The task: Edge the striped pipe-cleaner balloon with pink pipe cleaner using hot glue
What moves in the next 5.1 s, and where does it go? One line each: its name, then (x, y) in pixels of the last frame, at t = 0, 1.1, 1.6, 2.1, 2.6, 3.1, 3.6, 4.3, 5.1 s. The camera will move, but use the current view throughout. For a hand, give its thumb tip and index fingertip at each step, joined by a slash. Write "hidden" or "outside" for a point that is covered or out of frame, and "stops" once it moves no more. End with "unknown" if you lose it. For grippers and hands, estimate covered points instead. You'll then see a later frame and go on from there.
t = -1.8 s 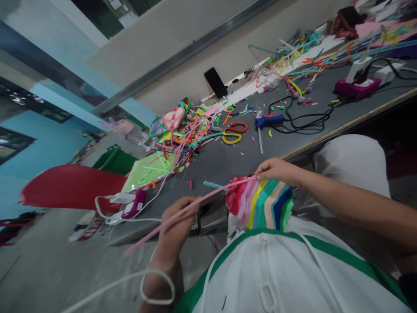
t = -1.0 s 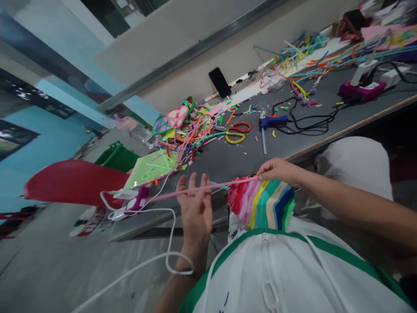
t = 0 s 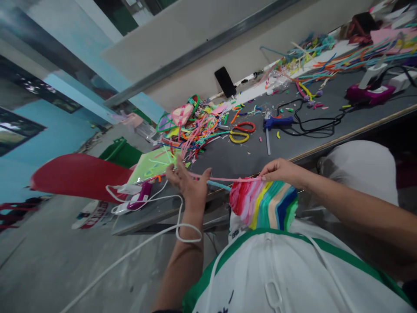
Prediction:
long pink pipe cleaner: (212, 179) (222, 183) (250, 180) (246, 181) (246, 180) (250, 180) (220, 188) stops
left hand: (208, 171)/(179, 159) (250, 181)/(251, 183) (252, 182)/(249, 184) unknown

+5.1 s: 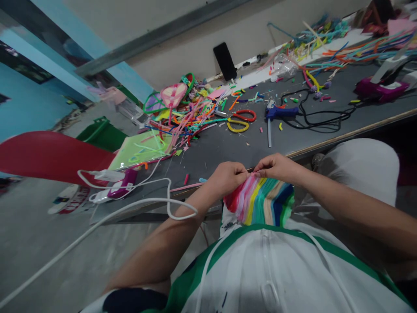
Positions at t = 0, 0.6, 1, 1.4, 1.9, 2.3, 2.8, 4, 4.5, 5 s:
long pink pipe cleaner: (214, 182) (217, 179) (217, 179) (241, 175) (217, 180) (215, 180) (215, 179) (213, 180) (242, 175) (242, 175)
left hand: (248, 175)/(246, 181) (243, 171)/(243, 176) (245, 175)/(245, 177) (240, 173)/(242, 176) (243, 176)/(244, 178) (247, 175)/(248, 177) (247, 175)/(248, 177) (246, 176)/(247, 178) (243, 171)/(243, 176) (243, 183)/(248, 177)

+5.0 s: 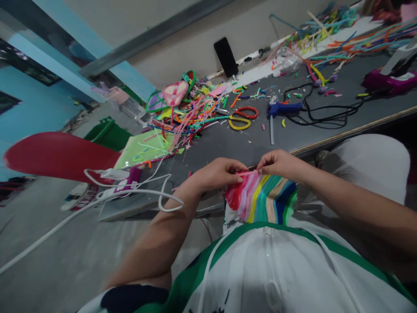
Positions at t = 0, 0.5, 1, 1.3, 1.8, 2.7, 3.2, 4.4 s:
long pink pipe cleaner: (244, 173) (219, 179) (217, 179) (216, 179) stops
left hand: (245, 181)/(250, 175) (244, 175)/(245, 175) (251, 173)/(250, 177) (251, 174)/(250, 177) (248, 174)/(248, 177) stops

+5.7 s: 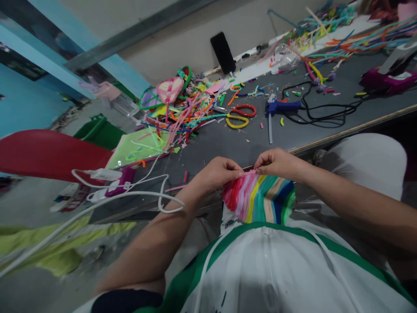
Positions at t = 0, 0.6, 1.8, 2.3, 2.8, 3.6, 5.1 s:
long pink pipe cleaner: (210, 180) (210, 180) (210, 181) (209, 182) (207, 183) (200, 185) (207, 182)
blue hot glue gun: (281, 106) (281, 106) (281, 106) (281, 106) (277, 104) (328, 91) (295, 190)
right hand: (256, 172)/(255, 171) (257, 172)/(255, 172) (258, 171)/(254, 171) (256, 171)/(254, 171) (284, 112)/(279, 106) (303, 124)/(302, 116) (291, 195)/(294, 190)

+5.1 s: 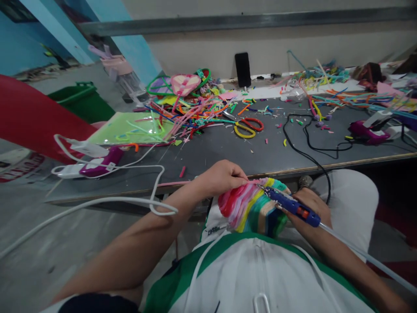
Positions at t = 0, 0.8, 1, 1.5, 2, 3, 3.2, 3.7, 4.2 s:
blue hot glue gun: (292, 206) (291, 203) (289, 201) (293, 199) (295, 198) (295, 195) (293, 195) (296, 195) (293, 194)
right hand: (286, 210)/(289, 206) (285, 207)/(290, 205) (285, 206)/(289, 203) (289, 204)/(292, 201) (291, 201)/(296, 200) (280, 200)/(291, 201) (281, 199)/(292, 202) (284, 199)/(297, 203) (279, 196)/(290, 200)

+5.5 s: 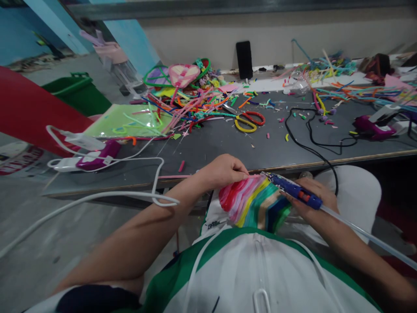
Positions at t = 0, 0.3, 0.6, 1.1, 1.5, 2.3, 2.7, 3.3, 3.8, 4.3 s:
blue hot glue gun: hidden (288, 198) (288, 206) (298, 186) (299, 184) (300, 183) (289, 198) (283, 201) (283, 200) (288, 200)

